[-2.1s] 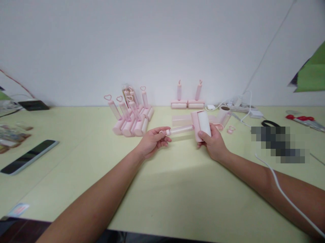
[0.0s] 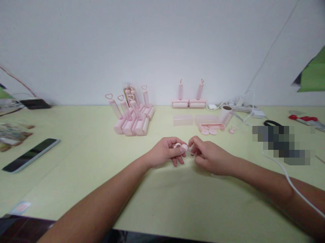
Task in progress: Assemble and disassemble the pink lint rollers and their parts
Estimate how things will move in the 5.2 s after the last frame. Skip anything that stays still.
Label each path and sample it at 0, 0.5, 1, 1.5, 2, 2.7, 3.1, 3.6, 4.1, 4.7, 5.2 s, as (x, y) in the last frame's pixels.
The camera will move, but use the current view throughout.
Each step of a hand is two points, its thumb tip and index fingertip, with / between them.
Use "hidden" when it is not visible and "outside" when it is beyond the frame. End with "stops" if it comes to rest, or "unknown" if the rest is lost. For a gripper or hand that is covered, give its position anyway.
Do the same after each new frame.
pink lint roller: (193, 151) (219, 152) (222, 150) (223, 149) (225, 149) (232, 177) (215, 168) (213, 163) (200, 146) stops
pink heart-shaped handle cap: (181, 146) (182, 155) (187, 157) (188, 161) (190, 161) (189, 159) (179, 153) hidden hidden hidden hidden
translucent pink roller cover: (183, 119) (183, 119) (183, 119) (183, 119) (183, 119) (183, 119) (183, 119) (183, 119) (185, 106) (215, 140) (214, 145)
left hand: (188, 150)/(186, 149) (188, 158)/(183, 164) (194, 160)/(183, 166) (194, 164)/(185, 170) (193, 164)/(187, 168) (190, 162)/(187, 161) (182, 156)/(180, 155) (194, 165)/(198, 155) (180, 152)/(185, 146) (184, 152)/(186, 146) (185, 154)/(187, 148)
right hand: (199, 158)/(190, 150) (192, 164)/(192, 162) (194, 161)/(196, 161) (195, 164)/(197, 164) (197, 164)/(198, 163) (196, 169)/(202, 167) (196, 146)/(193, 145) (192, 122)/(190, 118) (185, 113)/(188, 102) (214, 140)/(214, 129) (213, 145)/(211, 133)

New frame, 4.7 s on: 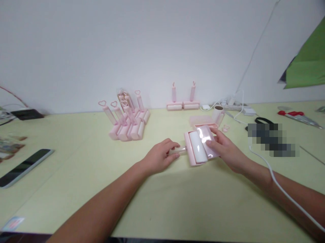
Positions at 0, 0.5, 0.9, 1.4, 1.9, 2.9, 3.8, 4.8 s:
pink lint roller: (193, 148) (194, 149) (195, 148) (195, 146) (196, 145) (199, 149) (181, 129) (178, 101)
translucent pink roller cover: (208, 141) (206, 146) (208, 146) (210, 144) (212, 143) (209, 148) (186, 125) (179, 103)
left hand: (178, 155)/(180, 148) (180, 156)/(182, 150) (180, 155)/(182, 148) (178, 153)/(181, 146) (178, 152)/(182, 144) (184, 157)/(188, 148) (170, 141)/(168, 136) (170, 99)/(168, 95)
right hand: (207, 141)/(207, 130) (206, 146)/(205, 134) (207, 147)/(208, 133) (209, 149)/(211, 129) (210, 150)/(214, 126) (209, 153)/(210, 131) (207, 142)/(204, 133) (201, 149)/(198, 139)

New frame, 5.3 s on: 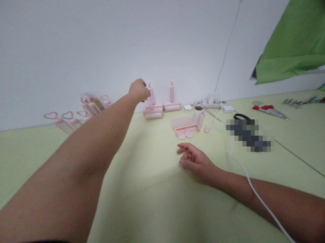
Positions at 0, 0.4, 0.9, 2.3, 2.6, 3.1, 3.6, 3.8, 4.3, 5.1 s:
white adhesive roll: (198, 114) (198, 114) (198, 114) (198, 114) (197, 115) (190, 105) (158, 142) (157, 145) (145, 186) (161, 180)
pink roller frame: (187, 129) (187, 129) (187, 129) (187, 129) (187, 129) (187, 129) (187, 129) (188, 128) (185, 146) (176, 185)
left hand: (150, 96)/(146, 87) (149, 92)/(143, 79) (195, 112)/(202, 108) (191, 122)/(191, 121) (197, 111)/(198, 108) (191, 95)/(192, 96) (177, 137)/(182, 134) (176, 136)/(178, 137) (170, 162)/(172, 160) (157, 149)/(158, 154)
right hand: (182, 162)/(178, 148) (181, 161)/(177, 150) (182, 161)/(177, 150) (181, 161)/(176, 151) (181, 161)/(176, 151) (181, 161)/(176, 152) (180, 161)/(176, 152) (181, 161)/(177, 152) (187, 152)/(179, 143) (175, 179)/(171, 176)

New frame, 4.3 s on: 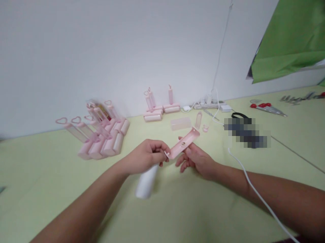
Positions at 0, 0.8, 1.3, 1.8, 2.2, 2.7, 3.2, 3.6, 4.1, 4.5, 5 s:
white adhesive roll: (147, 181) (161, 177) (153, 174) (146, 176) (160, 178) (173, 175) (172, 175) (170, 171) (161, 176) (154, 170) (164, 154)
pink roller frame: (183, 144) (172, 179) (176, 174) (177, 181) stops
round pink end cap: (189, 135) (189, 135) (189, 135) (188, 139) (192, 145) (181, 163) (178, 167) (174, 163) (161, 154) hidden hidden
round pink end cap: (181, 139) (181, 139) (181, 139) (181, 139) (181, 139) (181, 139) (181, 139) (181, 139) (182, 142) (188, 148) (185, 153)
left hand: (169, 159)/(171, 157) (157, 148)/(159, 153) (157, 153)/(154, 152) (150, 156)/(152, 151) (166, 170)/(160, 159) (184, 189)/(176, 164) (185, 187)/(175, 158) (181, 180)/(170, 156) (163, 160)/(161, 155) (150, 150)/(152, 154) (151, 151)/(153, 150)
right hand: (185, 150)/(178, 142) (174, 174)/(171, 172) (176, 173)/(178, 172) (188, 148)/(185, 141) (190, 147)/(189, 146) (183, 170)/(181, 165) (180, 175)/(178, 168) (184, 177)/(183, 150) (183, 156)/(178, 143) (187, 151)/(183, 147) (184, 163)/(182, 148)

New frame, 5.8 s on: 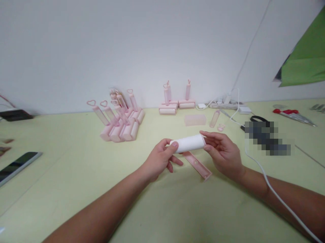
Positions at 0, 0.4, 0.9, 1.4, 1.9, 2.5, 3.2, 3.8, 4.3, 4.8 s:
white adhesive roll: (188, 143) (192, 159) (189, 159) (181, 156) (188, 167) (191, 165) (191, 159) (188, 154) (188, 156) (179, 151)
pink roller frame: (197, 165) (197, 165) (197, 165) (199, 166) (200, 156) (204, 156) (203, 155) (200, 154) (200, 154) (189, 147)
round pink end cap: (204, 140) (200, 144) (193, 144) (184, 138) (192, 150) (196, 149) (192, 141) (187, 136) (189, 148) hidden
left hand: (180, 143)/(176, 146) (198, 178)/(199, 166) (197, 181)/(197, 159) (182, 172)/(181, 137) (188, 184)/(189, 149) (191, 184)/(192, 148) (195, 176)/(187, 142) (194, 172)/(182, 138) (199, 165)/(196, 147) (189, 149)/(188, 153)
right hand: (204, 147)/(205, 134) (204, 156)/(206, 137) (200, 159)/(194, 143) (194, 159)/(194, 155) (199, 149)/(201, 152) (197, 149)/(195, 144) (198, 154)/(191, 139) (197, 166)/(193, 135) (190, 172)/(184, 152) (187, 165)/(181, 153)

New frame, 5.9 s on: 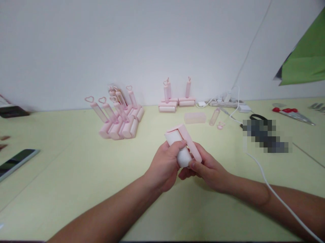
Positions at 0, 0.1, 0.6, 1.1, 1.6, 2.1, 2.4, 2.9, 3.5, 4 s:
white adhesive roll: (178, 148) (178, 149) (181, 146) (181, 147) (181, 145) (182, 145) (182, 146) (182, 146) (182, 148) (190, 140)
pink roller frame: (189, 142) (189, 143) (189, 141) (189, 143) (189, 141) (189, 140) (189, 140) (189, 141) (189, 141) (197, 135)
left hand: (187, 140)/(187, 145) (185, 139)/(187, 144) (188, 141)/(185, 145) (189, 145)/(194, 156) (189, 143)/(194, 155) (190, 142)/(194, 156) (190, 143)/(194, 156) (191, 145)/(195, 155) (194, 150)/(190, 151) (177, 145)/(173, 145)
right hand: (189, 162)/(183, 147) (188, 161)/(182, 147) (192, 154)/(184, 148) (192, 154)/(185, 153) (194, 152)/(186, 152) (195, 152)/(185, 151) (195, 153)/(184, 149) (195, 153)/(185, 149) (196, 154)/(188, 148) (202, 145)/(194, 142)

